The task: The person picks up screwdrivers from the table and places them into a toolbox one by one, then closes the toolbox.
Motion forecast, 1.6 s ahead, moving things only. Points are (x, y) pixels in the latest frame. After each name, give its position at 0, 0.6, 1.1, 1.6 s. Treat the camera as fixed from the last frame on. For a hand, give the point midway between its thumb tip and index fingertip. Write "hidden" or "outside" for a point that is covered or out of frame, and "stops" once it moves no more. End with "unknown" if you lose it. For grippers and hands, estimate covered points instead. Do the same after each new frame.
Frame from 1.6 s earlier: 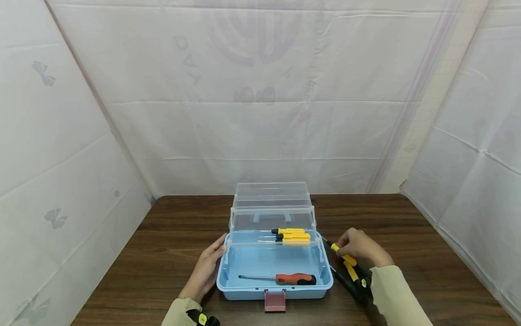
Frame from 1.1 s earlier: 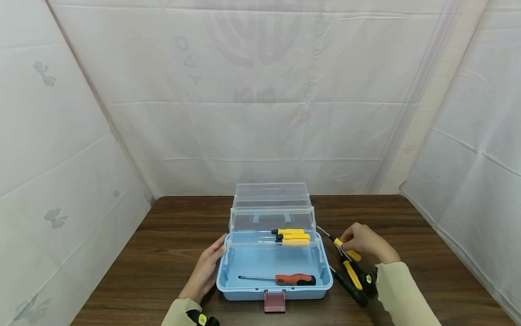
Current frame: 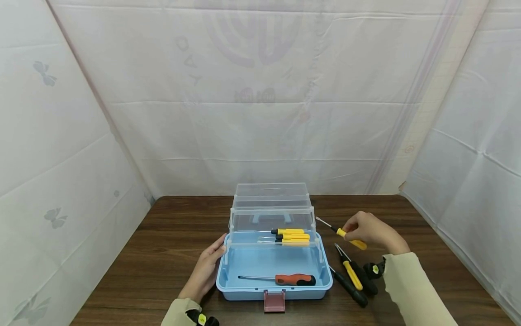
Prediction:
yellow-handled screwdriver with black collar: (344, 235) (339, 227) (329, 222) (319, 219)
right hand: (338, 239) (332, 229) (322, 223) (313, 222)

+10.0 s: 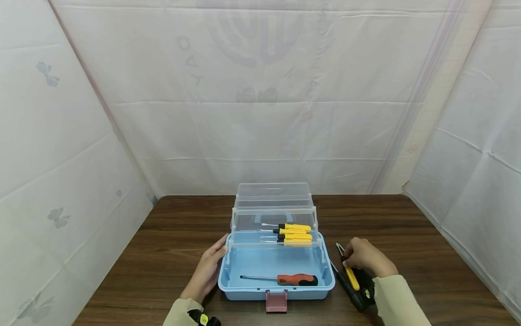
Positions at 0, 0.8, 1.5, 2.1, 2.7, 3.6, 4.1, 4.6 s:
yellow-handled flathead screwdriver with black collar: (348, 268) (346, 267) (346, 266) (346, 261) (349, 259) (349, 249) (347, 242) (346, 237)
right hand: (339, 264) (338, 266) (337, 265) (336, 261) (339, 257) (339, 248) (338, 242) (335, 236)

